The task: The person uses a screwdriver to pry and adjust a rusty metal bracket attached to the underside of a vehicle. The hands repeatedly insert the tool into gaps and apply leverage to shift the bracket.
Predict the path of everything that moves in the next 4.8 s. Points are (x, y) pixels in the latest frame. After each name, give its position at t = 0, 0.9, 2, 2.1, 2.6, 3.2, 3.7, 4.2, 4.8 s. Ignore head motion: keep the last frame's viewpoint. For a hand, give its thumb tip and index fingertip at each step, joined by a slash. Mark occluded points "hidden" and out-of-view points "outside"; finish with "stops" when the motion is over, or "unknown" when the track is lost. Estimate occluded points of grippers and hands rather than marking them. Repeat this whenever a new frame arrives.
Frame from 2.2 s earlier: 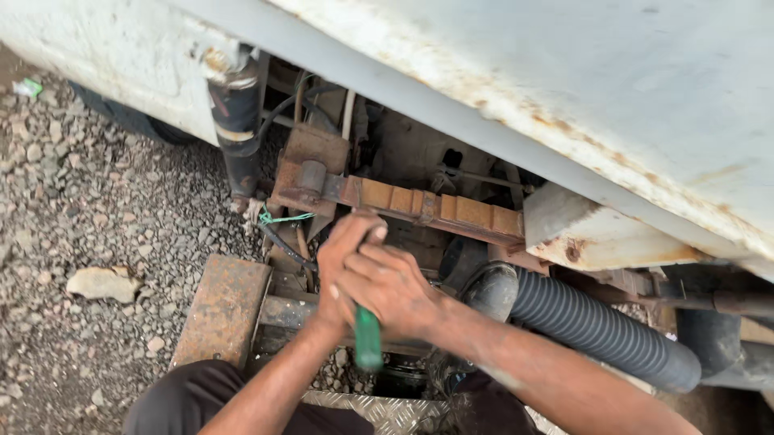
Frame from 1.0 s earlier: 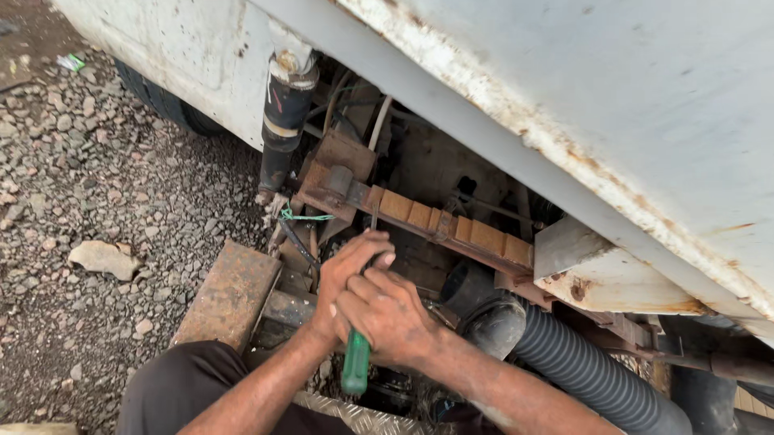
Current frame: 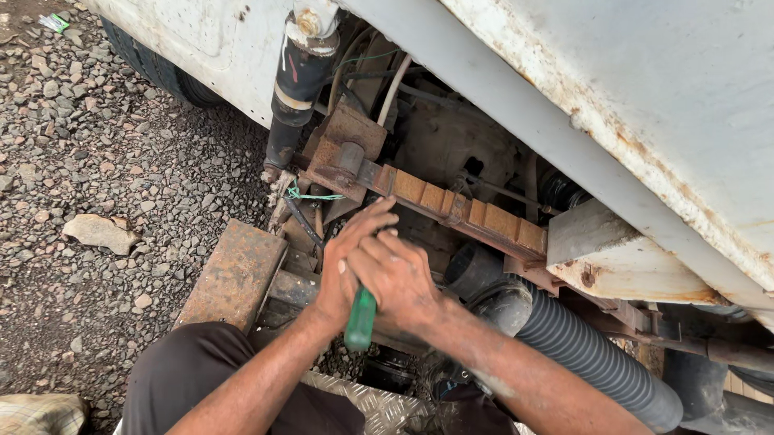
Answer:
green-handled screwdriver: (365, 298) (360, 313) (383, 304) (382, 290) (376, 323) (384, 334) (372, 332) (378, 322) (379, 297)
left hand: (382, 251)/(392, 215) (382, 262)/(388, 231) (392, 262)/(395, 218) (394, 264)/(394, 218) (381, 272)/(393, 242) (399, 285)/(396, 252) (389, 274)/(390, 244) (388, 271)/(392, 232) (388, 255)/(390, 211)
right hand: (344, 273)/(354, 262) (343, 294)/(352, 282) (357, 276)/(369, 280) (357, 272)/(369, 276) (356, 287)/(366, 290) (359, 310)/(374, 309) (349, 308)/(361, 300) (353, 296)/(368, 293) (361, 287)/(369, 275)

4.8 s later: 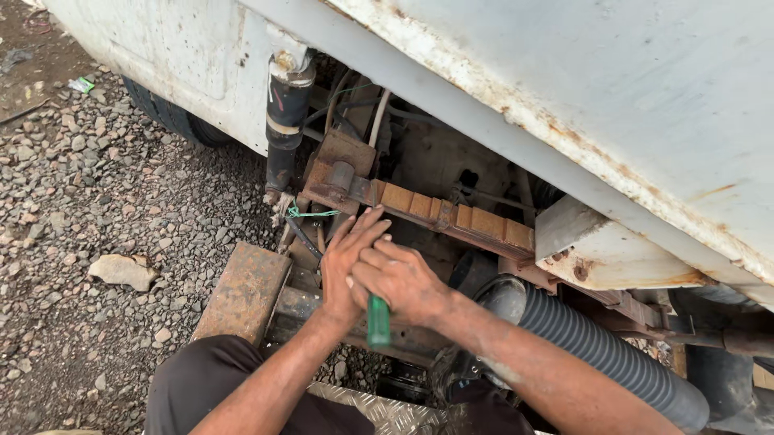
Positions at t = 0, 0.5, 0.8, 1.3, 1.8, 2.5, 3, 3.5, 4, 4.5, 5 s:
green-handled screwdriver: (379, 303) (377, 306) (381, 300) (379, 311) (378, 324) (377, 298) (341, 313) (329, 332) (370, 322) (405, 336) (441, 297)
left hand: (383, 262)/(384, 221) (383, 266)/(386, 227) (387, 264)/(388, 222) (383, 267)/(384, 234) (386, 276)/(382, 242) (390, 257)/(390, 221) (362, 264)/(378, 238) (370, 252)/(366, 249) (381, 253)/(374, 257) (425, 289)/(408, 282) (428, 275)/(432, 251)
right hand: (362, 295)/(368, 284) (361, 299)/(365, 288) (361, 286)/(368, 280) (359, 301)/(369, 291) (355, 296)/(366, 295) (357, 282)/(366, 279) (344, 305)/(332, 267) (309, 321)/(320, 295) (368, 388)/(373, 353) (418, 336)/(391, 335) (449, 328)/(442, 287)

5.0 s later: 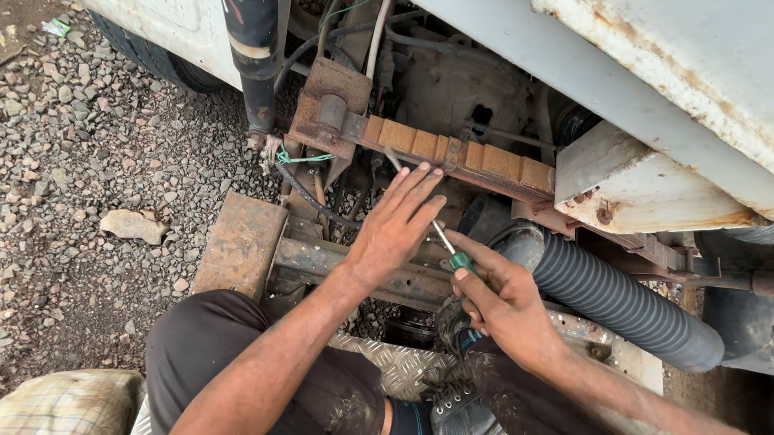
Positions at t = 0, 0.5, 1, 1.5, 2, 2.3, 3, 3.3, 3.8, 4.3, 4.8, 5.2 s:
green-handled screwdriver: (449, 247) (444, 251) (418, 255) (421, 302) (415, 303) (410, 309) (402, 310) (400, 288) (407, 257) (408, 279) (405, 299) (404, 301)
left hand: (434, 223)/(438, 198) (438, 218)/(441, 198) (423, 216)/(418, 210) (430, 221)/(427, 201) (427, 228)/(422, 206) (419, 220)/(418, 201) (420, 218)/(419, 198) (418, 203)/(420, 180) (423, 193)/(424, 162) (422, 202)/(422, 177) (417, 210)/(417, 186) (412, 213)/(411, 190)
right hand: (457, 278)/(450, 236) (449, 289)/(444, 236) (405, 322)/(404, 266) (387, 294)/(401, 273) (377, 291)/(399, 283) (377, 294)/(393, 279) (375, 293)/(390, 278) (376, 267)/(388, 255) (384, 242)/(397, 232) (385, 261)/(397, 251) (386, 274)/(393, 264) (384, 279)/(392, 269)

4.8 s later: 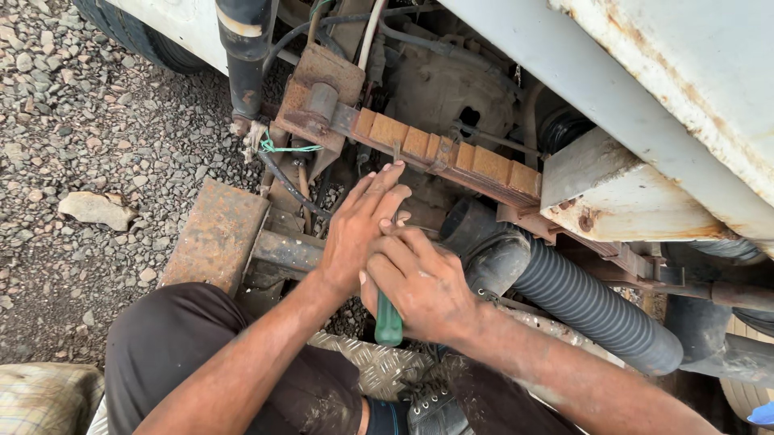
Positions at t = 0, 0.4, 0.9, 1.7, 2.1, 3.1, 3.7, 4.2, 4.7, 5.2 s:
green-handled screwdriver: (388, 298) (387, 300) (390, 303) (390, 290) (390, 294) (393, 261) (399, 289) (398, 302) (378, 277) (367, 274)
left hand: (404, 209)/(405, 184) (399, 211)/(399, 187) (399, 209)/(397, 191) (392, 206)/(390, 180) (391, 207)/(388, 184) (391, 186)/(391, 161) (396, 202)/(392, 182) (400, 211)/(398, 191) (396, 197)/(399, 180) (393, 204)/(396, 182)
right hand: (370, 272)/(379, 262) (368, 277)/(377, 267) (370, 278)/(378, 270) (367, 264)/(375, 259) (369, 269)/(374, 262) (374, 245)/(378, 238) (379, 267)/(385, 264) (380, 277)/(389, 270) (362, 257)/(374, 244) (352, 263)/(364, 250)

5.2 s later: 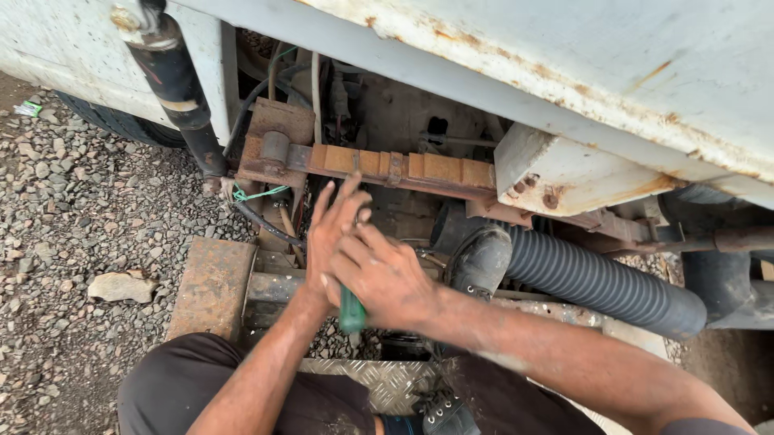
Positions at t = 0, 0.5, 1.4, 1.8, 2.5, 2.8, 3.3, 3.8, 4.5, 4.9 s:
green-handled screwdriver: (352, 292) (361, 316) (353, 289) (355, 277) (361, 278) (366, 309) (368, 305) (370, 301) (361, 276) (364, 289)
left hand: (366, 222)/(365, 202) (367, 230)/(366, 212) (368, 213)/(368, 194) (372, 215)/(368, 192) (368, 209)/(368, 192) (370, 234)/(367, 211) (368, 229)/(366, 203) (368, 226)/(364, 200) (358, 208)/(357, 186) (359, 219)/(356, 195)
right hand: (333, 284)/(342, 270) (333, 308)/(347, 292) (327, 278)/(342, 261) (329, 268)/(344, 254) (336, 269)/(345, 257) (341, 297)/(348, 287) (342, 292)/(350, 282) (342, 287)/(351, 276) (333, 264)/(336, 254) (335, 281)/(342, 269)

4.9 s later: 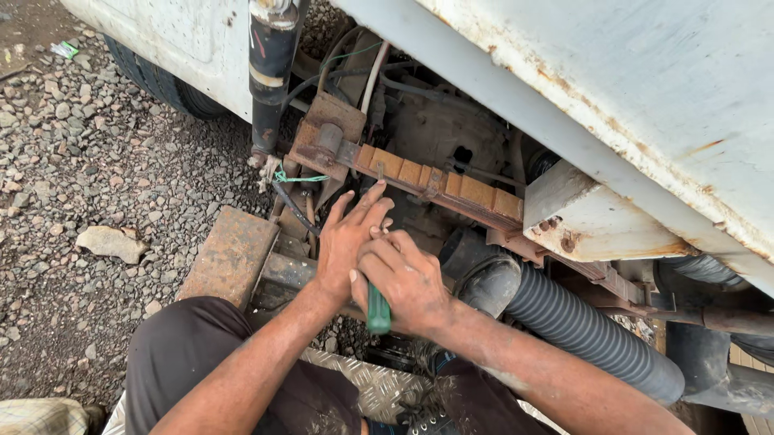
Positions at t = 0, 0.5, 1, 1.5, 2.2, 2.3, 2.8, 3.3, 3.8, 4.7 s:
green-handled screwdriver: (379, 289) (380, 293) (382, 298) (379, 285) (389, 287) (384, 275) (379, 265) (380, 257) (386, 258) (400, 305)
left hand: (385, 223)/(387, 199) (386, 226)/(385, 201) (387, 231)/(381, 210) (384, 216)/(382, 191) (390, 215)/(392, 191) (388, 216)/(392, 188) (394, 213)/(400, 191) (392, 210)/(395, 191) (385, 207)/(387, 186) (388, 230)/(384, 208)
right hand: (356, 275)/(365, 265) (357, 277)/(369, 270) (356, 282)/(367, 273) (360, 268)/(367, 260) (370, 267)/(375, 258) (370, 267)/(375, 249) (365, 250)/(375, 239) (361, 241)/(375, 236) (366, 244)/(372, 235) (380, 292)/(388, 285)

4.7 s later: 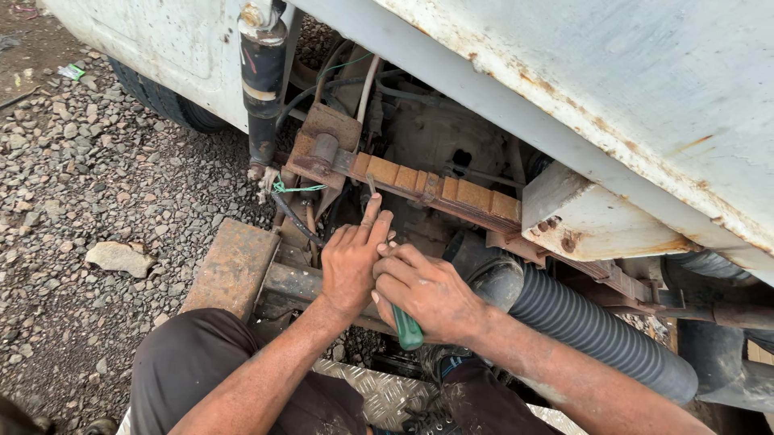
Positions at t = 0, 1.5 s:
green-handled screwdriver: (402, 311) (378, 297)
right hand: (380, 299)/(388, 291) (348, 287)/(370, 273)

